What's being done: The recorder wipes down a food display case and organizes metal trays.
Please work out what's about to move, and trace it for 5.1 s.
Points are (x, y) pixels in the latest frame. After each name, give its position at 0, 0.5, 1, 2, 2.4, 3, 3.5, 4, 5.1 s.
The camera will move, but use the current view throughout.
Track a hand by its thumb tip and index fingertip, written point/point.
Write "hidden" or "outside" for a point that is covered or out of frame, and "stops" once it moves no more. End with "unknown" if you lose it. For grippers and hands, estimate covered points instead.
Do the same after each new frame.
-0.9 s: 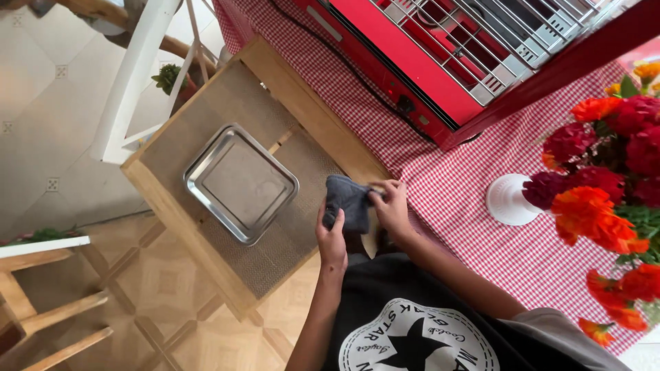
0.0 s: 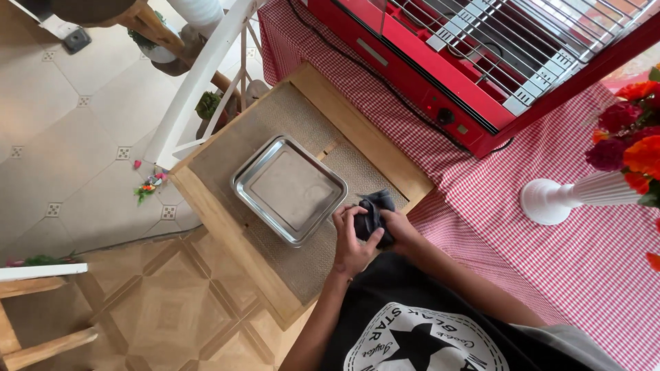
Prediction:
dark gray cleaning cloth: (374, 216) (360, 195) (396, 169) (417, 59) (424, 66) (459, 54) (450, 29) (460, 26) (363, 182)
left hand: (378, 230)/(367, 214) (345, 197)/(339, 187) (414, 202)/(406, 162) (366, 210)/(365, 202) (368, 223)/(368, 212) (365, 236)/(354, 209) (367, 233)/(353, 207) (364, 240)/(350, 218) (343, 229)/(340, 214)
right hand: (377, 207)/(369, 207) (375, 175)/(365, 183) (414, 150)/(383, 157) (408, 71)/(418, 52) (419, 80)/(427, 58) (458, 61)/(465, 43) (442, 47)/(455, 18) (453, 46)/(461, 17) (364, 205)/(355, 181)

